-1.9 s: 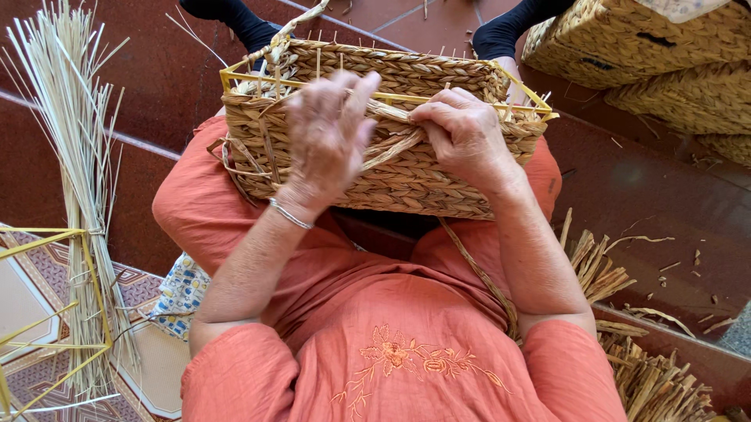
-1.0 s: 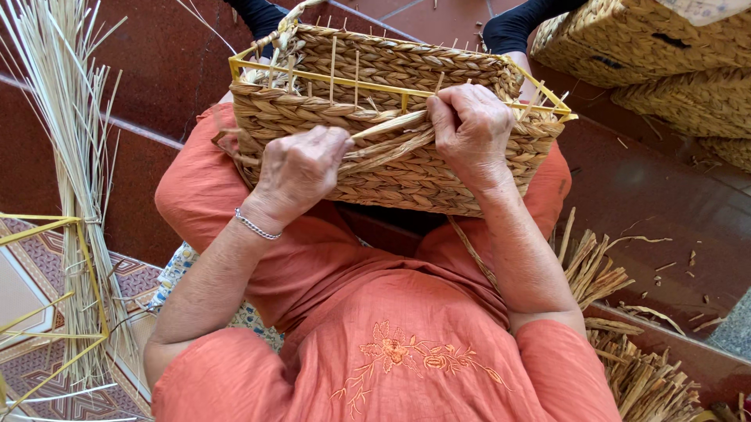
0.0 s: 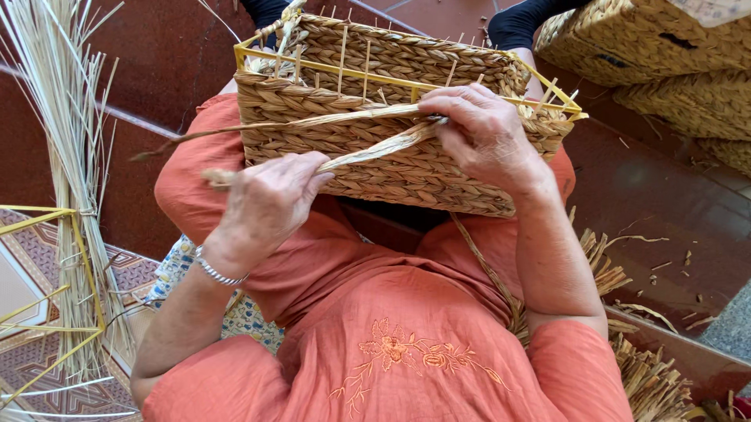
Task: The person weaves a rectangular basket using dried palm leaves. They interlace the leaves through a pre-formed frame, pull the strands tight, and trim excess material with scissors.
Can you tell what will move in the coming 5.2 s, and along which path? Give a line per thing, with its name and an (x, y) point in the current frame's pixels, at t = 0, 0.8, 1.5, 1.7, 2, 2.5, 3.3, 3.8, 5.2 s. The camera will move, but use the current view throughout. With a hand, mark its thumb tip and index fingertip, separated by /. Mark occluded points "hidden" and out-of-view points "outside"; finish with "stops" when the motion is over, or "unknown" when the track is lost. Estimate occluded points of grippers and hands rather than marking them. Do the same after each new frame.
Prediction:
dried palm leaf weaving strands: (346, 141) (408, 120) (410, 128) (411, 123) (411, 125) (429, 111) (377, 97) (393, 106) (369, 81)
left hand: (329, 171)/(325, 153) (407, 126)/(427, 107) (389, 73)/(414, 77) unknown
right hand: (438, 123)/(424, 106) (434, 143)/(429, 131) (432, 146)/(428, 129) (425, 153)/(430, 133) (419, 157)/(429, 128) (446, 131)/(452, 123) (540, 85)/(549, 84) (452, 97)/(456, 74) (610, 183)/(614, 176)

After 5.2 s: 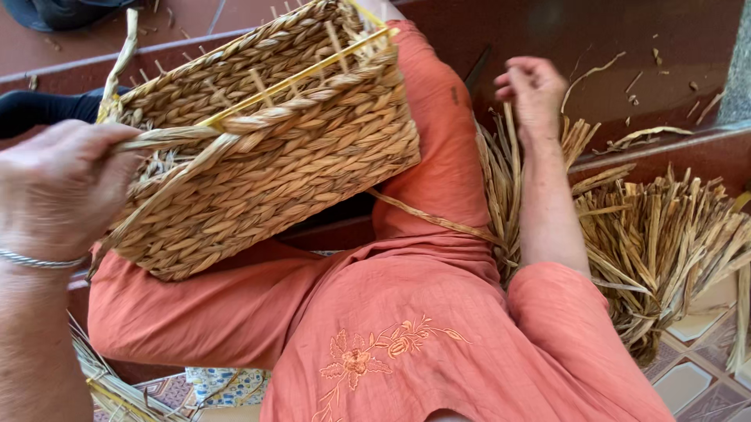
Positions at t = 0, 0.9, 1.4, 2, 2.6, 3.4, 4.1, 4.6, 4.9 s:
rectangular woven basket: (258, 147) (254, 139) (260, 151) (255, 148) (249, 150) (258, 141) (279, 144) (268, 146) (268, 152)
dried palm leaf weaving strands: (182, 147) (158, 181) (174, 166) (178, 153) (180, 154) (185, 152) (209, 172) (268, 183) (271, 195)
black metal scissors: (474, 73) (471, 77) (510, 63) (370, 177) (355, 175) (513, 41) hidden hidden hidden
left hand: (141, 145)/(134, 131) (129, 233)/(122, 238) (146, 203)/(121, 219) (147, 194)/(132, 213) (149, 195)/(135, 214) (145, 191)/(130, 209) (192, 223)/(183, 243) (315, 256)/(303, 272) (318, 267)/(312, 281)
right hand: (507, 54)/(506, 45) (450, 104)/(456, 104) (493, 30)/(500, 29) (417, 193)/(390, 162) (403, 188)/(373, 161) (506, 78)/(531, 37) (464, 64)/(463, 63) (311, 81)/(283, 75) (243, 116)/(231, 107)

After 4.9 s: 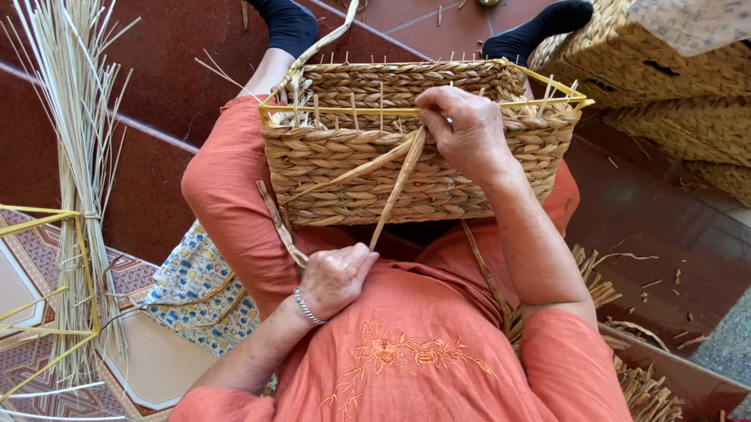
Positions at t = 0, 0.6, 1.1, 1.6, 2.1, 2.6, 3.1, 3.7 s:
dried palm leaf weaving strands: (390, 176) (355, 128) (348, 123) (330, 124) (362, 139) (347, 124) (348, 82) (354, 127)
left hand: (373, 255)/(359, 262) (352, 161)/(345, 139) (363, 138)/(370, 118) (411, 148)/(413, 129) (372, 155)/(349, 127) (336, 132)/(337, 120) (392, 103)/(386, 96) (344, 123)/(335, 87)
right hand: (422, 110)/(421, 99) (419, 101)/(424, 104) (418, 114)/(415, 104) (415, 108)/(410, 100) (409, 98)/(415, 97) (402, 121)/(394, 105) (408, 115)/(408, 104) (389, 120)/(386, 114)

